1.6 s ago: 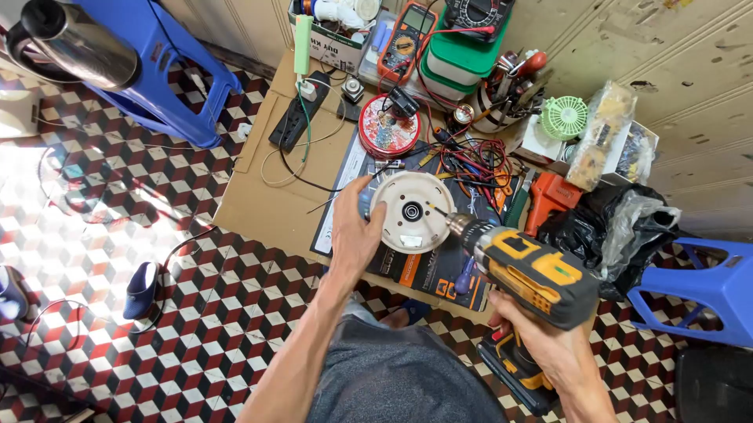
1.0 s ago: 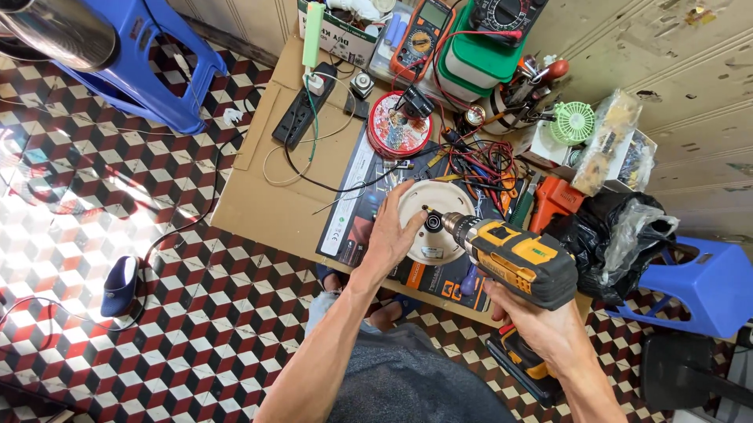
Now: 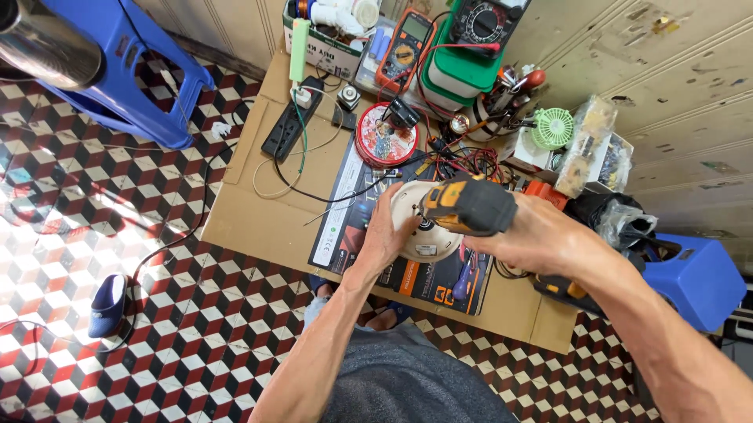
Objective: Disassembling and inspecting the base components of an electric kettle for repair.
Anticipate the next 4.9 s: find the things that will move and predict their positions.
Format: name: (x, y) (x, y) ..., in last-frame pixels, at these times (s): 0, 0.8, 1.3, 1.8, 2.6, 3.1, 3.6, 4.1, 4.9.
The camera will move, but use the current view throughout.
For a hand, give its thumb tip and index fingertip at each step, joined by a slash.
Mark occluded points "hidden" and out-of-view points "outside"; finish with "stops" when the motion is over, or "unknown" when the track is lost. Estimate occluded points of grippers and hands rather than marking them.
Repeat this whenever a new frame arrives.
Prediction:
yellow and black cordless drill: (480, 215) (474, 198) (480, 201) (488, 210) (547, 267) (538, 290) (590, 329) (595, 365) (597, 343)
left hand: (418, 220)/(399, 184) (417, 217)/(396, 182) (419, 218)/(397, 180) (417, 213)/(413, 198) (398, 197)/(401, 190) (398, 201)/(410, 197) (464, 257)/(470, 256) (442, 252)/(441, 252) (455, 257)/(455, 259)
right hand: (463, 239)/(462, 211) (453, 228)/(464, 208) (457, 232)/(467, 214) (460, 236)/(469, 219) (507, 278)/(510, 268) (500, 297)/(501, 281) (549, 323)/(550, 314) (564, 357)/(558, 355) (576, 342)/(565, 336)

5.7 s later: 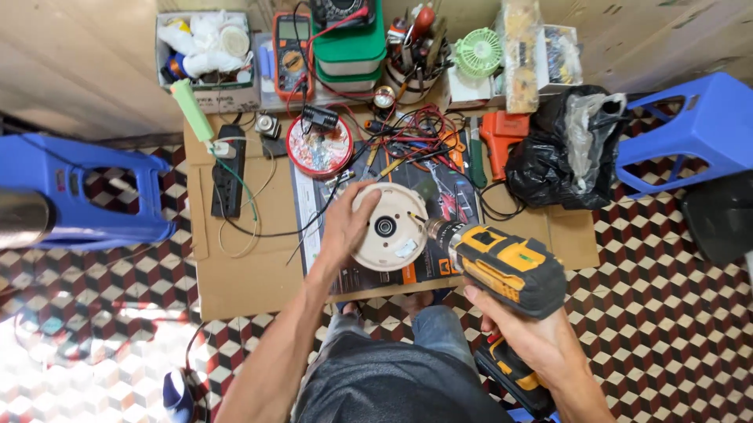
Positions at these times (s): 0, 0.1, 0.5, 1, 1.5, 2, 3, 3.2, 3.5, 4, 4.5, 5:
cream electric kettle with green handle: (386, 226) (383, 232) (387, 235) (387, 237) (386, 237) (381, 236) (375, 235) (377, 235) (375, 236) (383, 192) (378, 210) (403, 193)
yellow and black cordless drill: (506, 280) (495, 283) (490, 286) (477, 286) (478, 283) (479, 284) (479, 283) (470, 266) (437, 232) (449, 215) (453, 222) (500, 211)
left hand: (382, 198)/(379, 187) (368, 208)/(362, 201) (366, 228)/(346, 203) (373, 233)/(358, 205) (374, 233)/(360, 204) (374, 234)/(360, 205) (375, 233)/(360, 204) (377, 234)/(361, 203) (378, 231)/(362, 202) (405, 285)/(394, 257) (408, 234)/(364, 180) (393, 185)/(390, 160)
right hand: (471, 292)/(469, 276) (461, 295)/(462, 284) (450, 297)/(451, 285) (438, 300)/(443, 282) (437, 297)/(441, 284) (440, 299)/(443, 288) (441, 297)/(444, 289) (441, 280)/(443, 257) (418, 262)/(426, 223) (426, 244)/(428, 212) (425, 258)/(433, 236) (468, 241)/(478, 228)

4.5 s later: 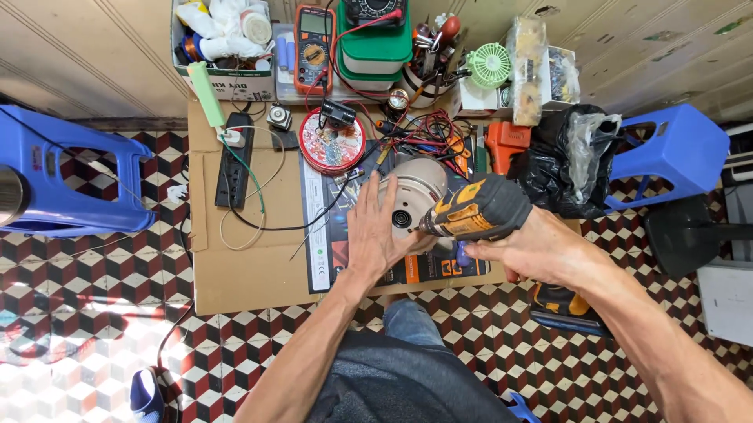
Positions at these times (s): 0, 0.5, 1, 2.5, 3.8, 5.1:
cream electric kettle with green handle: (411, 202) (434, 187) (432, 174) (419, 175) stops
yellow and black cordless drill: (486, 217) (529, 209) (530, 185) (514, 173) (505, 184) (513, 223)
left hand: (425, 229)/(386, 173) (413, 180)/(410, 155) (419, 144)/(399, 116) (414, 158)/(398, 142) stops
right hand: (459, 251)/(463, 230) (498, 236)/(504, 224) (497, 213)/(501, 196) (495, 203)/(500, 191) (495, 208)/(495, 184) (487, 246)/(486, 224)

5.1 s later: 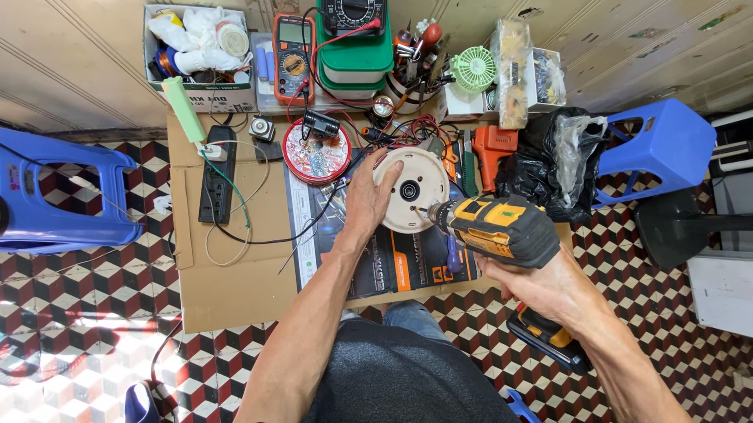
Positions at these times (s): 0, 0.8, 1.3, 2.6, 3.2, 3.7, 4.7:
yellow and black cordless drill: (504, 240) (505, 242) (502, 242) (489, 239) (490, 242) (509, 250) (537, 257)
left hand: (400, 166)/(383, 150) (401, 168)/(383, 150) (400, 169)/(383, 152) (402, 168)/(386, 153) (403, 168)/(386, 153) (402, 168)/(386, 152) (383, 184)/(362, 163)
right hand: (478, 264)/(476, 241) (478, 265)/(482, 248) (476, 265)/(477, 242) (468, 263)/(471, 240) (471, 265)/(471, 238) (480, 272)/(482, 246) (529, 262)/(520, 252)

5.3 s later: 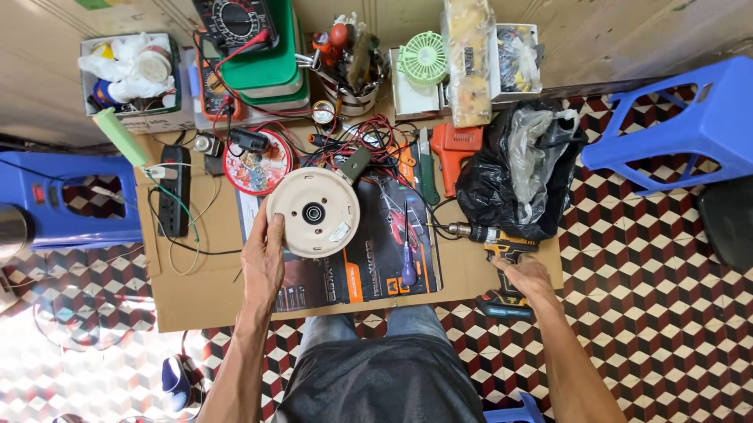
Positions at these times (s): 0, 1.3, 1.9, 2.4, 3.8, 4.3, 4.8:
left hand: (278, 217)/(270, 197) (303, 222)/(298, 213) (311, 209)/(309, 200) (388, 236)/(385, 236) (401, 111)/(401, 105) (381, 252)/(383, 262) (255, 263)/(241, 232)
right hand: (495, 258)/(507, 265) (388, 285)/(401, 268) (394, 285)/(406, 271) (445, 313)/(454, 300) (471, 273)/(481, 257) (458, 261)/(465, 241) (402, 292)/(417, 271)

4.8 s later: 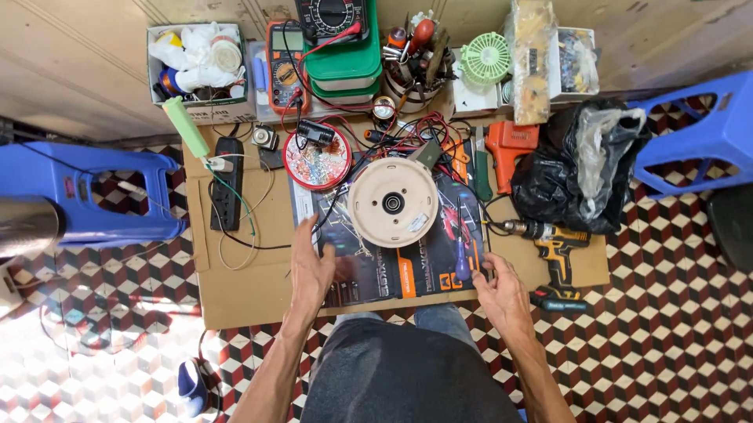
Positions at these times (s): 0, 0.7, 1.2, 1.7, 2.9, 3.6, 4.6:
cream electric kettle with green handle: (393, 202) (397, 204) (399, 201) (398, 202) (399, 200) (397, 202) (366, 207)
left hand: (327, 247)/(314, 216) (397, 258)/(375, 177) (397, 256)/(376, 174) (396, 256)/(374, 173) (397, 254)/(375, 172) (380, 255)/(376, 165) (359, 262)/(343, 168)
right hand: (474, 274)/(486, 254) (424, 262)/(439, 238) (415, 259)/(421, 232) (414, 263)/(415, 236) (414, 262)/(416, 234) (426, 234)/(445, 209) (414, 210)/(427, 166)

